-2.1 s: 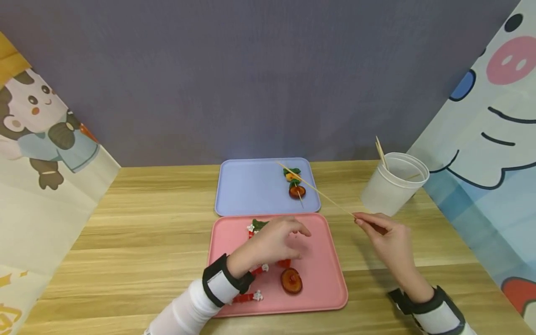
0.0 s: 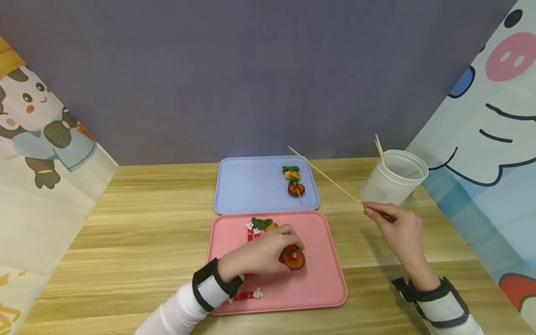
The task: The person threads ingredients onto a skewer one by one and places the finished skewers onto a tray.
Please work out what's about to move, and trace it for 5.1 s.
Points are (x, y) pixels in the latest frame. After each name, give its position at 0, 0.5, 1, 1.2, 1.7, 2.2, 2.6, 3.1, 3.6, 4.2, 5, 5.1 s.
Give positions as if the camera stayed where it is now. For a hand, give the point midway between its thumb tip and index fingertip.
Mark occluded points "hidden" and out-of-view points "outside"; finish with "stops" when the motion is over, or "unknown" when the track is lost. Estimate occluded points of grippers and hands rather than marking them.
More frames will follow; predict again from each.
bamboo skewer: (327, 178) (316, 173) (309, 172) (308, 171) (303, 174) (296, 185) (296, 186) (296, 186) (296, 184) (301, 182) (295, 183) (295, 183)
round brown mushroom: (293, 258) (280, 219) (264, 189) (256, 178) (244, 163) (243, 164) (245, 165) (246, 165) (250, 162) (262, 164) (276, 174) (276, 174)
left hand: (299, 262) (286, 222) (267, 191) (260, 180) (254, 161) (252, 162) (254, 163) (255, 164) (255, 162) (260, 164) (277, 175) (278, 176)
right hand: (370, 208) (361, 201) (357, 199) (356, 199) (353, 202) (351, 207) (350, 208) (349, 208) (349, 208) (352, 206) (344, 211) (343, 211)

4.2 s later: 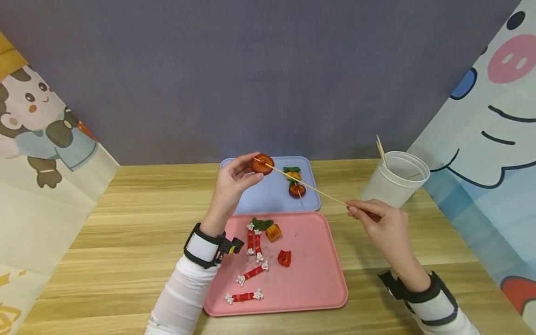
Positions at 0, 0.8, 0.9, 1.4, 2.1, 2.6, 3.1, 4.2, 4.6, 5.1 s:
bamboo skewer: (301, 183) (296, 184) (296, 184) (292, 183) (285, 182) (285, 183) (284, 184) (312, 181) (322, 182) (319, 183)
round brown mushroom: (263, 165) (277, 175) (277, 175) (290, 184) (294, 188) (295, 191) (299, 197) (325, 194) (335, 194) (334, 196)
left hand: (261, 164) (278, 176) (279, 176) (291, 185) (294, 190) (297, 192) (300, 199) (290, 250) (290, 261) (286, 261)
right hand: (353, 207) (345, 212) (344, 212) (337, 213) (331, 211) (330, 212) (328, 215) (353, 212) (363, 213) (362, 214)

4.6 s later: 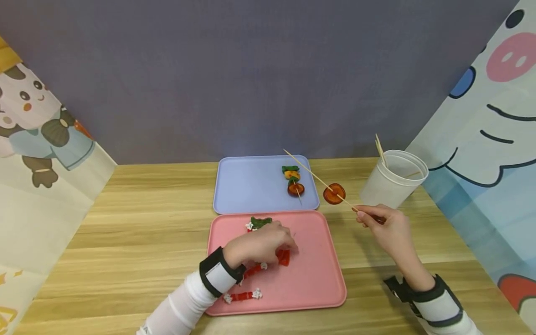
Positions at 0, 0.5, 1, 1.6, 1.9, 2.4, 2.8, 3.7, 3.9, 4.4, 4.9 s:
bamboo skewer: (321, 181) (318, 182) (318, 183) (316, 181) (315, 177) (313, 174) (304, 170) (299, 176) (295, 178) (293, 185) (286, 188)
round brown mushroom: (334, 194) (333, 195) (332, 196) (330, 193) (329, 191) (327, 187) (318, 184) (314, 188) (313, 191) (310, 195) (306, 200)
red pepper piece: (284, 257) (284, 257) (283, 256) (287, 247) (284, 237) (277, 213) (270, 199) (250, 176) (240, 169) (231, 161) (230, 159)
left hand: (289, 261) (285, 261) (284, 258) (289, 252) (288, 241) (286, 218) (280, 204) (254, 178) (245, 172) (232, 162) (230, 160)
right hand: (361, 212) (361, 213) (361, 213) (359, 210) (358, 208) (356, 204) (348, 201) (345, 204) (344, 206) (342, 211) (338, 214)

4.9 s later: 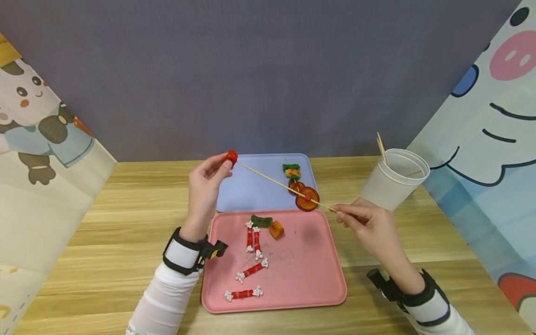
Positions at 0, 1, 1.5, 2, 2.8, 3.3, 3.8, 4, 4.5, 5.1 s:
bamboo skewer: (287, 187) (287, 187) (287, 187) (288, 188) (290, 193) (283, 194) stops
round brown mushroom: (307, 199) (307, 199) (307, 199) (309, 199) (308, 202) (300, 207) stops
red pepper piece: (231, 157) (232, 159) (237, 160) (238, 161) (238, 165) (233, 162) (233, 164) (234, 166) (236, 167) (253, 175)
left hand: (231, 158) (231, 161) (235, 161) (238, 162) (238, 167) (232, 165) (233, 164) (234, 165) (237, 168) (254, 181)
right hand: (339, 213) (340, 214) (340, 213) (341, 213) (340, 215) (333, 221) (332, 222) (333, 222) (333, 225) (331, 226)

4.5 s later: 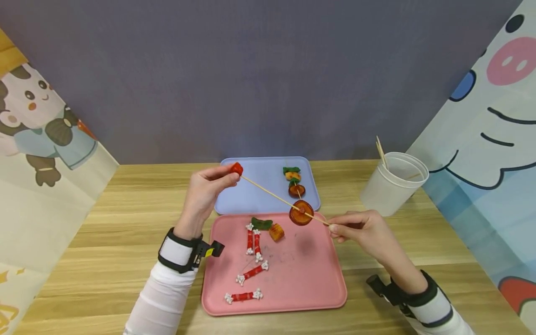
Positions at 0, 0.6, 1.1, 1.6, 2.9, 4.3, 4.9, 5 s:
bamboo skewer: (283, 200) (283, 200) (282, 201) (280, 203) (278, 201) (321, 195) stops
round brown mushroom: (301, 213) (300, 213) (301, 215) (297, 215) (296, 214) (335, 206) stops
red pepper piece: (237, 169) (253, 177) (254, 183) (273, 194) (283, 201) (324, 196) stops
yellow corn piece: (276, 232) (276, 232) (276, 232) (276, 232) (276, 232) (279, 229) (279, 225) (278, 215)
left hand: (238, 170) (255, 183) (258, 188) (273, 199) (286, 207) (281, 238) (283, 228) (283, 219)
right hand: (332, 227) (331, 228) (331, 229) (327, 232) (325, 231) (362, 221) stops

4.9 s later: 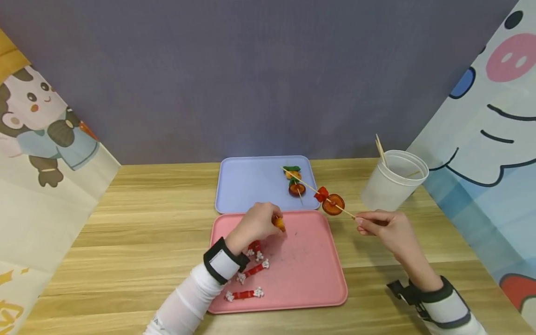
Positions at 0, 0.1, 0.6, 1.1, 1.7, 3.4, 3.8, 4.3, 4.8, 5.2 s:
bamboo skewer: (320, 194) (319, 192) (306, 181) (300, 175) (294, 181) (292, 183) (293, 183) (292, 184) (292, 183) (303, 186)
round brown mushroom: (333, 205) (333, 203) (324, 195) (319, 190) (316, 196) (313, 198) (314, 198) (312, 199) (312, 197) (321, 199)
red pepper piece: (322, 195) (321, 192) (311, 184) (305, 178) (302, 185) (298, 187) (298, 187) (297, 188) (296, 187) (307, 188)
yellow corn piece: (279, 223) (278, 214) (258, 178) (248, 161) (235, 150) hidden (277, 171) (286, 177) (287, 175) (297, 178)
left hand: (284, 227) (283, 218) (261, 178) (251, 160) (236, 149) unknown
right hand: (361, 218) (360, 218) (354, 210) (350, 205) (349, 209) (344, 211) (345, 211) (343, 213) (342, 211) (350, 212)

